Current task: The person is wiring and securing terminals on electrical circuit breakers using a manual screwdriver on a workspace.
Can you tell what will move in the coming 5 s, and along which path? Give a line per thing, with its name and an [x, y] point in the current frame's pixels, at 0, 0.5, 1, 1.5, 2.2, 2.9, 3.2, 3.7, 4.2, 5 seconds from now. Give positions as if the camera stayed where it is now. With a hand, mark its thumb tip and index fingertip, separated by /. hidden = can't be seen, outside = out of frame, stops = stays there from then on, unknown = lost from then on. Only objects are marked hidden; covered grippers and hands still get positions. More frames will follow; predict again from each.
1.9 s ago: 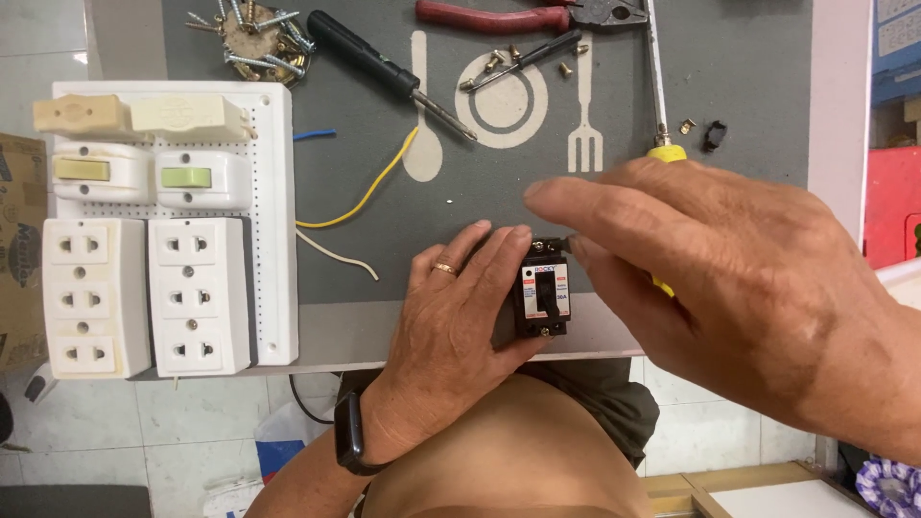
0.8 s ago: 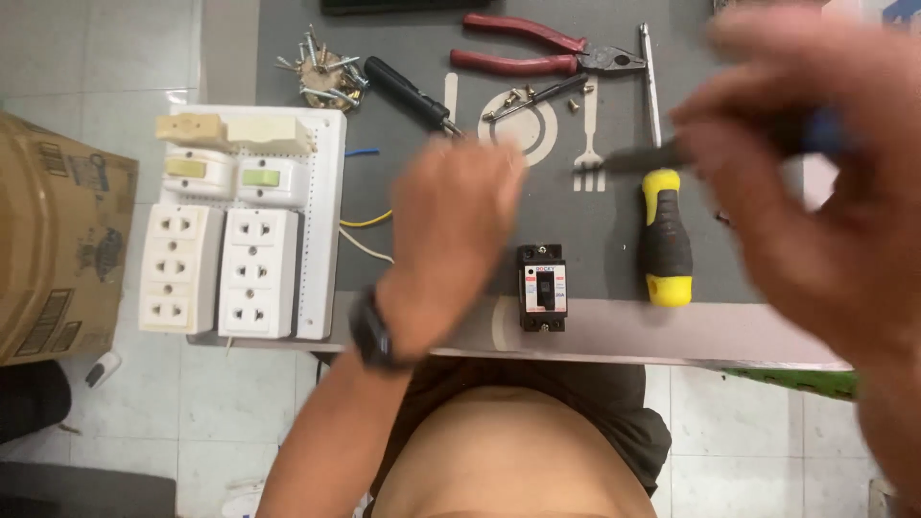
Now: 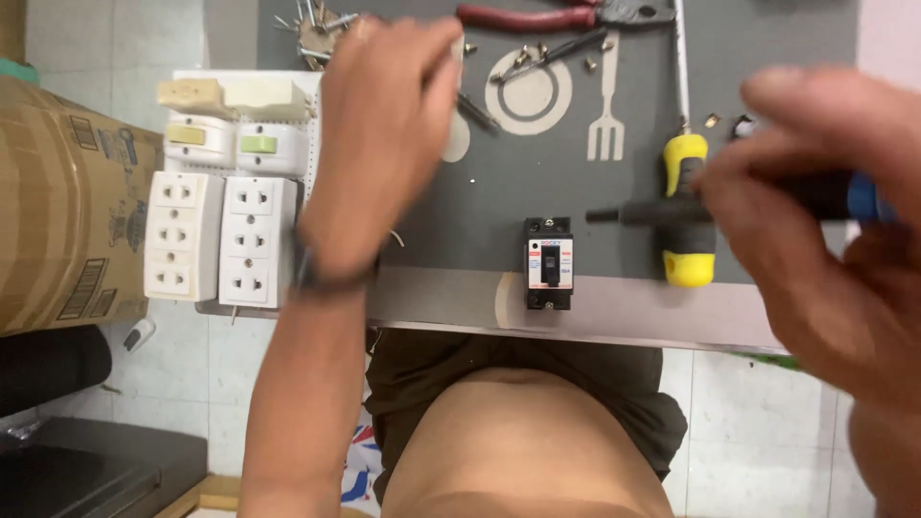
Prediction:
black screwdriver with blue cap: [763, 201] [591, 211] hidden hidden [491, 207] [521, 195] [514, 200] [503, 209] [492, 218] hidden
left hand: [451, 89]/[457, 82] [539, 322]/[506, 191] [535, 318]/[505, 197] [533, 318]/[498, 190] [533, 321]/[499, 198] stops
right hand: [719, 162]/[754, 76] [583, 199]/[567, 160] [543, 220]/[507, 203] [509, 200]/[497, 177] [499, 197]/[473, 167] [501, 242]/[474, 115] [528, 193]/[494, 171] [517, 180]/[485, 170] [499, 214]/[456, 168] [527, 178]/[498, 180]

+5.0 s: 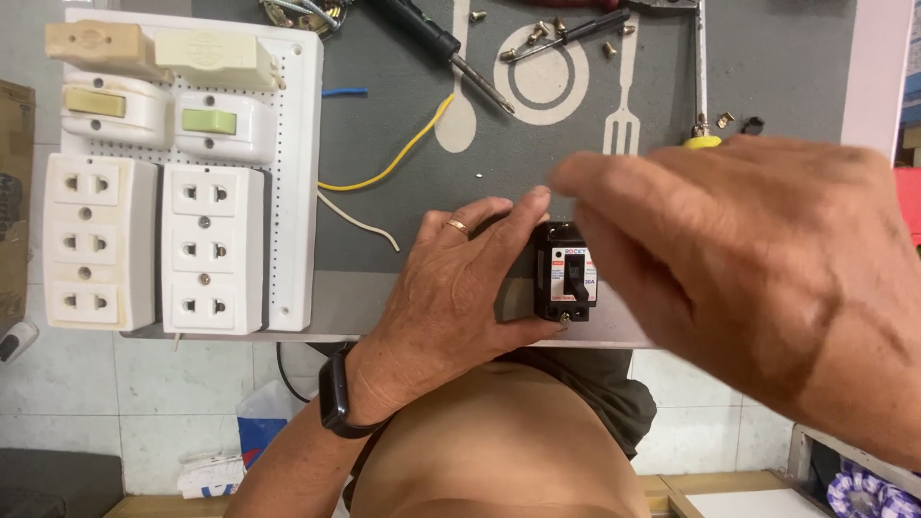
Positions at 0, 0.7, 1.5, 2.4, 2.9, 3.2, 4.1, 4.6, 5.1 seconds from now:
black screwdriver with blue cap: hidden hidden hidden hidden hidden [613, 199] [605, 210] [632, 199] [618, 224]
right hand: [620, 188]/[583, 189] [622, 199]/[559, 177] [575, 203]/[586, 208] [578, 216]/[564, 163] [581, 218]/[547, 193] [581, 206]/[549, 162] [581, 209]/[520, 157] [609, 181]/[564, 119] [643, 223]/[549, 168]

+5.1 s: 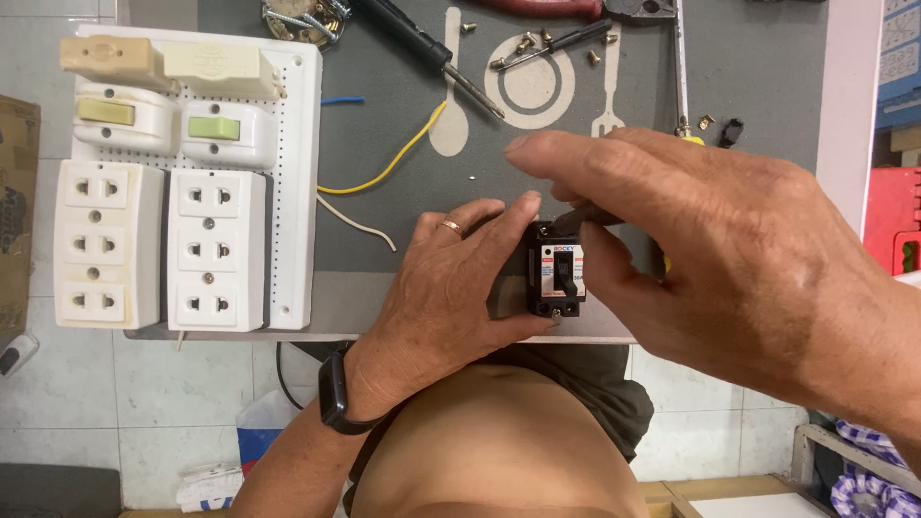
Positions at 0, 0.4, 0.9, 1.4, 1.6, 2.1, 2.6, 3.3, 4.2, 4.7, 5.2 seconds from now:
black screwdriver with blue cap: [593, 216] [623, 211] [710, 196] [871, 201] [883, 221] [706, 316] [658, 329] [589, 347] [620, 324] [608, 332] [592, 355]
small brass terminal screw: [544, 229] [561, 228] [572, 212] [544, 97] [531, 41] hidden hidden hidden hidden hidden hidden
left hand: [544, 326]/[529, 202] [556, 331]/[532, 201] [584, 213]/[576, 190] [489, 14]/[474, 20] [494, 124]/[485, 94] [561, 320]/[559, 217] [559, 322]/[552, 223] [556, 326]/[549, 228] [554, 322]/[542, 227] [554, 309]/[538, 220] [554, 307]/[540, 223]
right hand: [617, 216]/[527, 165] [641, 204]/[558, 152] [727, 163]/[723, 58] [852, 176]/outside [848, 204]/outside [661, 299]/[700, 251] [616, 336]/[605, 330] [583, 321]/[554, 298] [583, 301]/[606, 294] [575, 328]/[573, 282] [602, 342]/[515, 306]

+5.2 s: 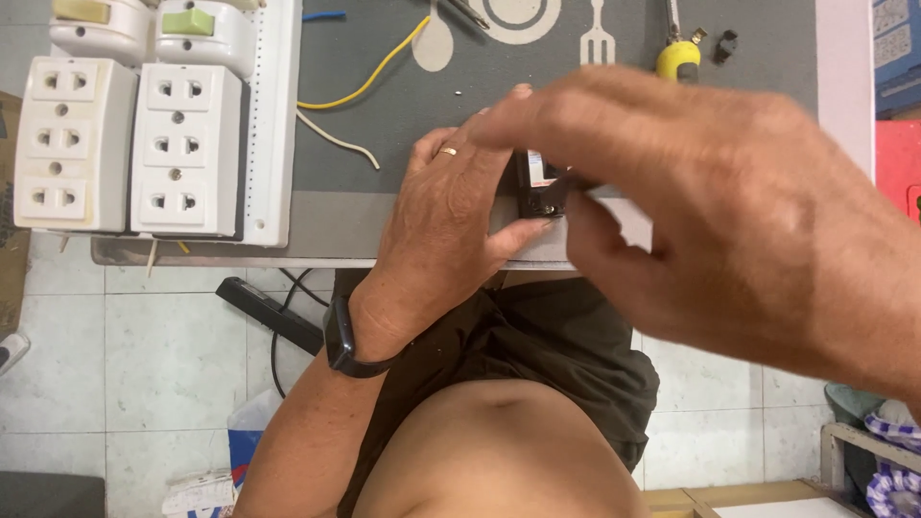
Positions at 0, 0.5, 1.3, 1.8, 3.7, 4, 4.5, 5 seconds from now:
black screwdriver with blue cap: [578, 181] [613, 178] [580, 188] hidden hidden [582, 195] [610, 178] [581, 187]
black circuit breaker with white label: [544, 171] [548, 153] [542, 168] stops
left hand: [547, 229]/[524, 110] [543, 230]/[515, 101] [545, 227]/[523, 117] [546, 229]/[524, 105] [548, 227]/[530, 126] [546, 228]/[528, 134] [547, 229]/[524, 117] [545, 231]/[531, 124]
right hand: [589, 172]/[487, 121] [519, 165]/[568, 117] [588, 167]/[511, 119] [555, 163]/[559, 152] unknown

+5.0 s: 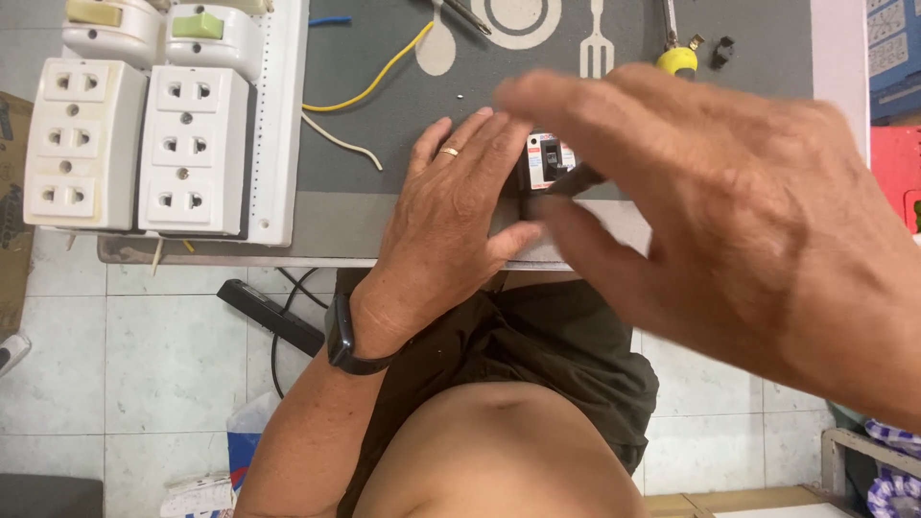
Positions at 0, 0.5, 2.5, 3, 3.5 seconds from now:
black screwdriver with blue cap: [578, 180] [587, 172] hidden hidden [681, 145]
small brass terminal screw: [535, 206] [535, 203] [545, 146] hidden hidden
left hand: [544, 228]/[531, 122] [544, 226]/[524, 119] [539, 146]/[532, 151] outside/[479, 13] [543, 233]/[535, 81]
right hand: [596, 177]/[519, 106] [603, 153]/[523, 96] unknown

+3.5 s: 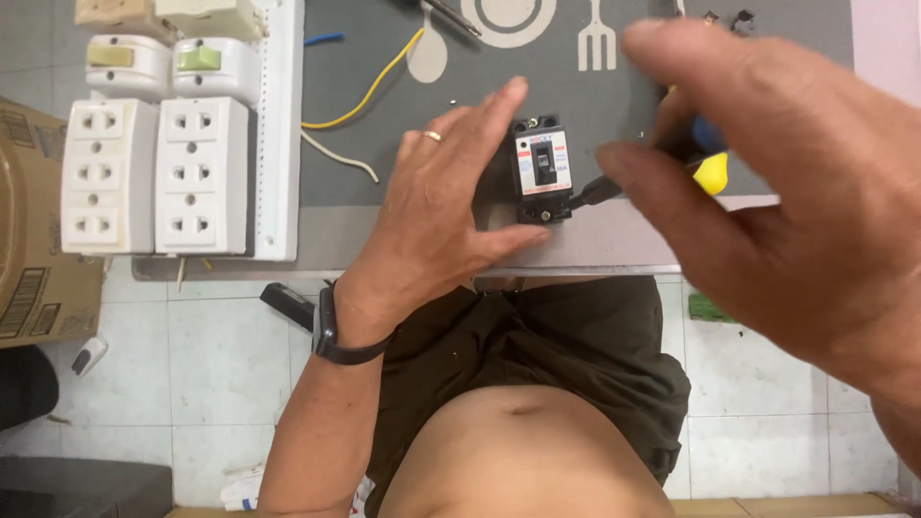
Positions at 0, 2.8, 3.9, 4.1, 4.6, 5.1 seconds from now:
black screwdriver with blue cap: [662, 155] [595, 171] [577, 178] stops
right hand: [616, 128]/[633, 53] [559, 120]/[555, 92] [589, 173]/[514, 60] [594, 143]/[570, 40] [560, 174]/[515, 115] [586, 161]/[506, 135]

